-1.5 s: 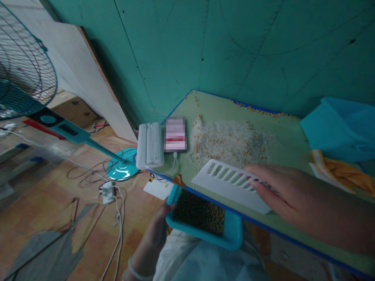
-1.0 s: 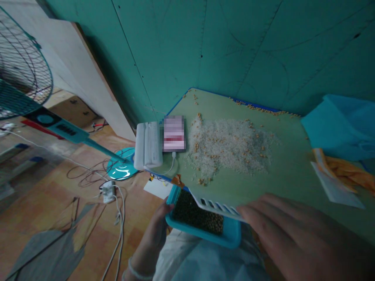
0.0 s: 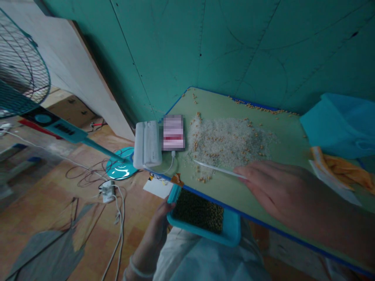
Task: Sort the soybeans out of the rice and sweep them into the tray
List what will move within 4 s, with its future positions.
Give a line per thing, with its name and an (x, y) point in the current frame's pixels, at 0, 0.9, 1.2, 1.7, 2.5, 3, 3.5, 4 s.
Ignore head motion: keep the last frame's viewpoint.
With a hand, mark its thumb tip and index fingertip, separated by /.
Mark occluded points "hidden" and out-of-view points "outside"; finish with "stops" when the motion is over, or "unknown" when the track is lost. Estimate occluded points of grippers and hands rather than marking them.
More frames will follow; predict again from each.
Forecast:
white slotted plastic scraper: (234, 174) (231, 177) (228, 183) (227, 192) (225, 202) (224, 205) (226, 211) (263, 172)
left hand: (175, 203)/(181, 188) (176, 203)/(184, 197) (175, 203)/(183, 198) (176, 202)/(182, 194) (176, 202)/(181, 194) (176, 202)/(181, 194) (176, 202)/(182, 191) (175, 204)/(183, 200)
right hand: (268, 184)/(243, 185) (252, 185)/(241, 193) (261, 190)/(237, 197) (264, 200)/(241, 210) (260, 208)/(233, 213) (259, 212)/(236, 219) (257, 216)/(240, 223) (286, 180)/(276, 176)

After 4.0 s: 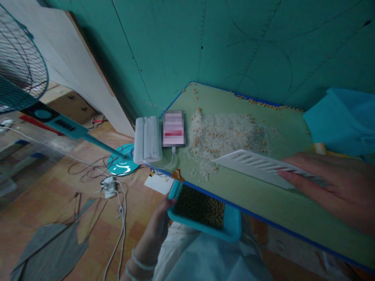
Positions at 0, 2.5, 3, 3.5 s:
white slotted plastic scraper: (264, 168) (221, 207) (223, 190) (224, 178)
left hand: (175, 200)/(184, 196) (177, 198)/(184, 188) stops
right hand: (288, 176)/(277, 172) (254, 213)/(244, 228) unknown

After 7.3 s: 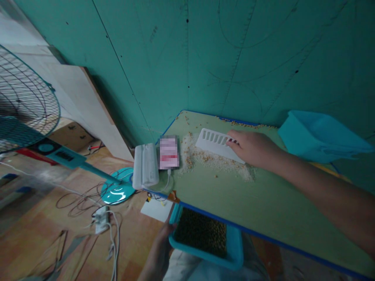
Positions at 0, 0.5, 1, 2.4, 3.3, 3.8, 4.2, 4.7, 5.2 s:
white slotted plastic scraper: (223, 145) (222, 148) (219, 155) (263, 191) (248, 224) (225, 204) (226, 183) (216, 164) (214, 163)
blue tray of beans: (205, 236) (205, 236) (206, 237) (211, 235) (213, 235) (208, 232) (197, 225) (201, 230) (202, 230)
left hand: (174, 222)/(178, 213) (171, 220)/(177, 219) (173, 222)/(180, 218) (182, 217)/(186, 206) (184, 218)/(186, 201) (180, 217)/(186, 206) (170, 214)/(176, 207) (174, 220)/(181, 211) (176, 219)/(181, 208)
right hand: (229, 142)/(230, 143) (229, 146)/(230, 147) (228, 153)/(228, 155) (286, 196)/(279, 200) (282, 231)/(273, 246) (246, 213)/(237, 218) (245, 189)/(240, 193) (226, 166)/(222, 165) (224, 164)/(221, 163)

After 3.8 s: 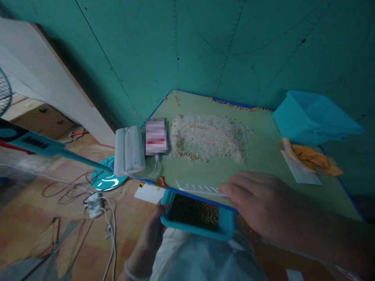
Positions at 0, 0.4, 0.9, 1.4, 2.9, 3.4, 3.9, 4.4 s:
white slotted plastic scraper: (214, 190) (216, 168) (206, 149) (205, 148) (201, 153) (202, 151) (199, 158) (199, 167)
blue tray of beans: (197, 215) (187, 209) (191, 214) stops
left hand: (169, 202)/(176, 192) (159, 201)/(165, 193) (162, 205)/(170, 197) (164, 205)/(171, 194) (164, 206)/(169, 202) (164, 206)/(170, 206) (165, 206)/(171, 196) (165, 206)/(171, 204)
right hand: (236, 197)/(226, 203) (237, 174)/(231, 178) (217, 150)/(213, 149) (215, 148)/(212, 147) (214, 152)/(209, 152) (212, 149)/(208, 149) (211, 157)/(208, 159) (213, 167)/(208, 169)

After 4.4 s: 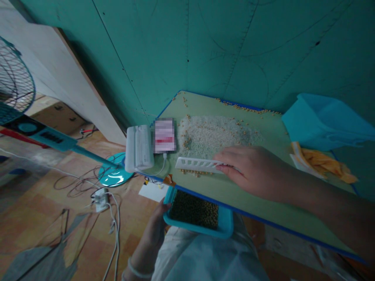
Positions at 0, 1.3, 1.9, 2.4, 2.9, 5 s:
white slotted plastic scraper: (207, 165) (236, 164) (253, 175) (242, 201) (233, 165) (211, 174)
blue tray of beans: (197, 212) (200, 211) (204, 211) (201, 214) (197, 210) (191, 207)
left hand: (171, 203)/(177, 202) (172, 197)/(178, 189) (177, 196)/(183, 186) (178, 196)/(184, 186) (171, 197)/(175, 189) (165, 200)/(169, 196)
right hand: (221, 166)/(216, 169) (252, 164)/(244, 166) (258, 164)/(254, 164) (247, 190)/(242, 192) (239, 154)/(237, 155) (215, 162)/(215, 162)

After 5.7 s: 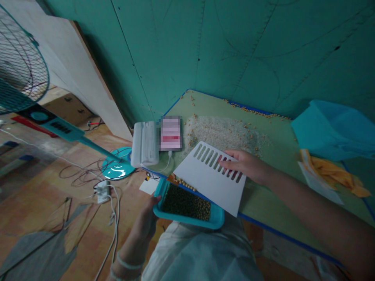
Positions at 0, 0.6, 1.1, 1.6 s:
white slotted plastic scraper: (213, 176) (212, 177) (211, 178) (223, 173)
right hand: (218, 164)/(218, 165) (217, 165)/(216, 165) (217, 167)/(216, 167) (228, 163)/(227, 164)

